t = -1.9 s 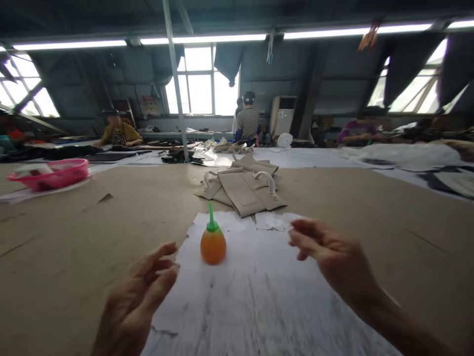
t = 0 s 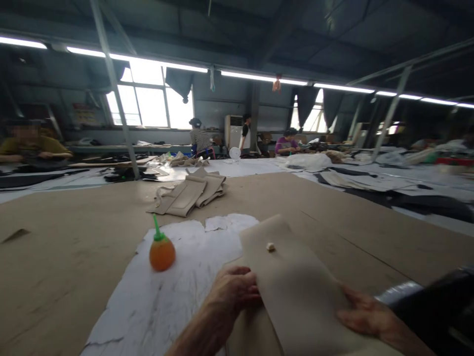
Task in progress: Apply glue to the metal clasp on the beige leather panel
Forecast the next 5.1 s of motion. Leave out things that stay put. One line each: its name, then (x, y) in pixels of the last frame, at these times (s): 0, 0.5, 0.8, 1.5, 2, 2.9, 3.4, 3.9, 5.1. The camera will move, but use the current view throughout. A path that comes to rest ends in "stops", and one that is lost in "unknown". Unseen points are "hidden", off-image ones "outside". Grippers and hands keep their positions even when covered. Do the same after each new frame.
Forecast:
orange glue bottle with green nozzle: (161, 253) (161, 253) (161, 253) (171, 243) (252, 258) (228, 242) (222, 235) (219, 234) (218, 234)
beige leather panel with metal clasp: (296, 292) (156, 305) (48, 315) (85, 320) (152, 289) (136, 293) (139, 291) stops

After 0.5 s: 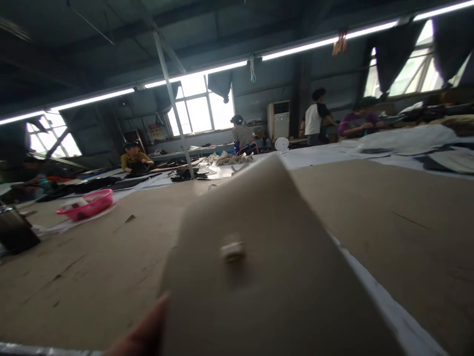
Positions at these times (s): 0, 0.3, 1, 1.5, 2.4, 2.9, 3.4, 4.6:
orange glue bottle with green nozzle: (216, 243) (216, 243) (222, 237) (312, 266) (280, 243) (272, 235) (268, 234) (267, 233)
beige leather panel with metal clasp: (215, 292) (146, 279) (166, 288) (209, 276) (198, 276) stops

